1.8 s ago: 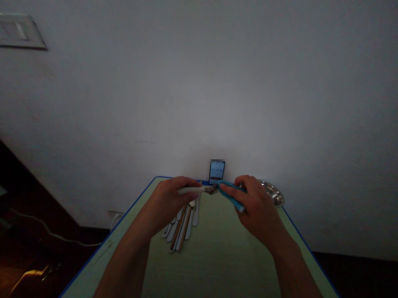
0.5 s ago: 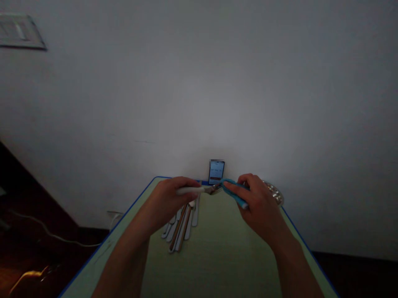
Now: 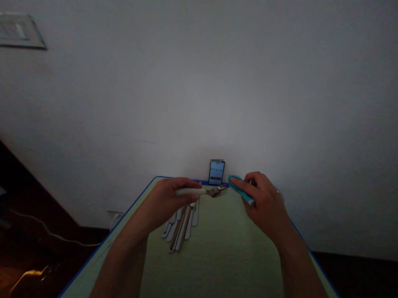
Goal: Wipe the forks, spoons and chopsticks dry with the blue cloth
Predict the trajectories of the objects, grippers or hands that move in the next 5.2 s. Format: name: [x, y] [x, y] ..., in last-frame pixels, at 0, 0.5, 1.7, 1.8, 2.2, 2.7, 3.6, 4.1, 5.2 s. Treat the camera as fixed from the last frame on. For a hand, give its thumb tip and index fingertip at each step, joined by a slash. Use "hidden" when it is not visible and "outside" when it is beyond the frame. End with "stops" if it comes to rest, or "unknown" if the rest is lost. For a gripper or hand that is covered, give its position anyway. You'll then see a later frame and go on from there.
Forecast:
small fork with white handle: [201, 191] [202, 189] [203, 177] [205, 176] [214, 178] [216, 179] [215, 181] [213, 176] [210, 169]
blue cloth: [241, 190] [241, 190] [240, 190] [239, 191] [236, 193] [234, 194] [233, 196] [230, 199] [222, 205]
left hand: [198, 195]/[200, 188] [199, 193]/[200, 185] [201, 183]/[202, 178] [203, 182]/[204, 178] [213, 184]/[215, 182] [217, 185]/[219, 183] [217, 186]/[216, 184] [215, 181]/[215, 178] [214, 172]/[215, 169]
right hand: [247, 194]/[233, 179] [247, 194]/[233, 178] [241, 192]/[230, 177] [240, 193]/[229, 178] [236, 194]/[225, 179] [236, 198]/[223, 180] [233, 198]/[221, 182] [230, 201]/[217, 186] [228, 207]/[209, 195]

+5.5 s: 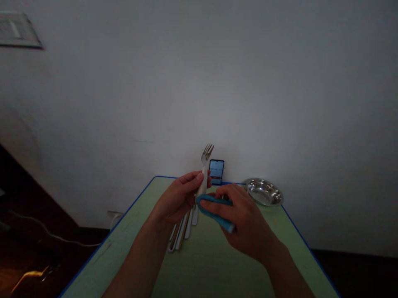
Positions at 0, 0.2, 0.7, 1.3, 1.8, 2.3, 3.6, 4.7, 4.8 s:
small fork with white handle: [205, 173] [204, 174] [208, 185] [207, 183] [205, 179] [204, 176] [205, 183] [209, 187] [208, 187]
blue cloth: [215, 214] [216, 213] [226, 200] [224, 203] [222, 206] [219, 211] [225, 202] stops
left hand: [206, 177]/[210, 175] [205, 178]/[209, 175] [209, 190]/[214, 188] [208, 188]/[213, 185] [205, 182]/[211, 179] [205, 180]/[210, 177] [205, 185]/[211, 181] [208, 190]/[215, 185] [208, 190]/[215, 185]
right hand: [221, 216]/[200, 203] [221, 214]/[202, 202] [229, 203]/[216, 184] [227, 206]/[212, 189] [224, 209]/[208, 193] [223, 213]/[205, 200] [226, 205]/[212, 188] stops

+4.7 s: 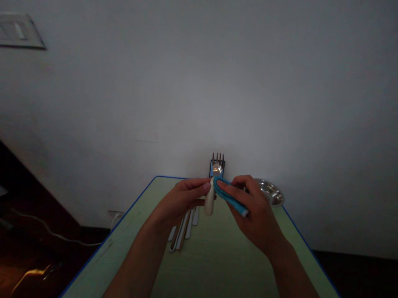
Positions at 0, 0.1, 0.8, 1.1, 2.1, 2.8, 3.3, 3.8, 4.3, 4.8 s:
small fork with white handle: [213, 183] [212, 183] [210, 177] [209, 177] [207, 176] [206, 174] [206, 174] [209, 181] [213, 187] [213, 187]
blue cloth: [230, 195] [230, 197] [227, 201] [226, 202] [224, 205] [224, 209] [223, 210] [229, 199] stops
left hand: [212, 186]/[219, 181] [212, 186]/[218, 181] [210, 180]/[215, 175] [210, 179]/[215, 174] [210, 178]/[214, 175] [208, 177]/[212, 172] [208, 176]/[212, 171] [210, 182]/[216, 177] [213, 188]/[221, 184] [215, 189]/[221, 182]
right hand: [232, 200]/[219, 182] [232, 201]/[217, 183] [230, 206]/[213, 190] [229, 206]/[212, 191] [231, 208]/[211, 194] [230, 211]/[209, 200] [228, 213]/[207, 204] [233, 204]/[217, 186] [234, 201]/[219, 182] [234, 201]/[218, 183]

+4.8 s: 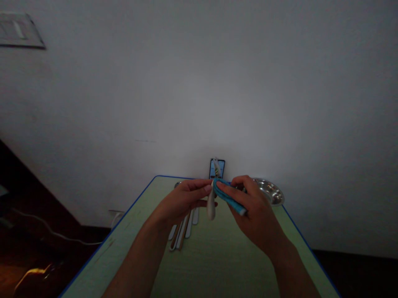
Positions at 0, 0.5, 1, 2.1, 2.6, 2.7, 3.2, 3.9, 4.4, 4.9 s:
small fork with white handle: [213, 187] [213, 186] [212, 183] [209, 179] [207, 176] [207, 176] [210, 183] [212, 187] [213, 187] [210, 185]
blue cloth: [229, 196] [228, 198] [226, 202] [225, 207] [224, 210] [225, 211] [230, 199] [230, 198] [229, 198] [228, 200]
left hand: [215, 188]/[220, 182] [215, 188]/[221, 183] [213, 184]/[219, 178] [209, 181]/[214, 175] [208, 179]/[213, 173] [207, 179]/[213, 173] [209, 186]/[217, 178] [214, 190]/[221, 184] [214, 190]/[222, 185] [213, 188]/[220, 181]
right hand: [233, 201]/[218, 182] [232, 203]/[216, 184] [230, 206]/[213, 190] [231, 211]/[211, 198] [230, 214]/[209, 204] [230, 214]/[210, 205] [233, 204]/[218, 188] [234, 203]/[219, 185] [233, 203]/[218, 185] [231, 204]/[215, 189]

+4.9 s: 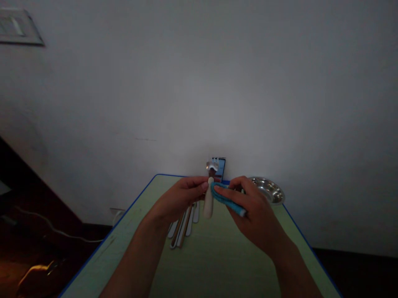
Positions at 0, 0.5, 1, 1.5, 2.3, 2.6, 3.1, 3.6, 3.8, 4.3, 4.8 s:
small fork with white handle: [210, 184] [209, 182] [207, 180] [206, 179] [206, 178] [206, 178] [207, 178] [206, 178] [206, 179] [200, 182] [196, 184]
blue cloth: [228, 199] [229, 201] [227, 205] [226, 209] [225, 213] [224, 214] [224, 217] [224, 220] [226, 220] [244, 207] [254, 202]
left hand: [212, 187]/[220, 181] [209, 184]/[216, 179] [208, 183]/[213, 177] [206, 180]/[212, 176] [207, 180]/[212, 176] [206, 179]/[211, 176] [207, 178]/[211, 174] [207, 178]/[211, 175] [206, 179]/[211, 175] [202, 182]/[206, 179] [199, 184]/[200, 186]
right hand: [231, 203]/[215, 188] [231, 206]/[214, 190] [230, 209]/[213, 195] [228, 212]/[210, 199] [229, 216]/[210, 206] [229, 218]/[210, 208] [230, 220]/[209, 212] [230, 223]/[209, 215] [232, 223]/[211, 214] [242, 210]/[226, 196] [247, 197]/[239, 183]

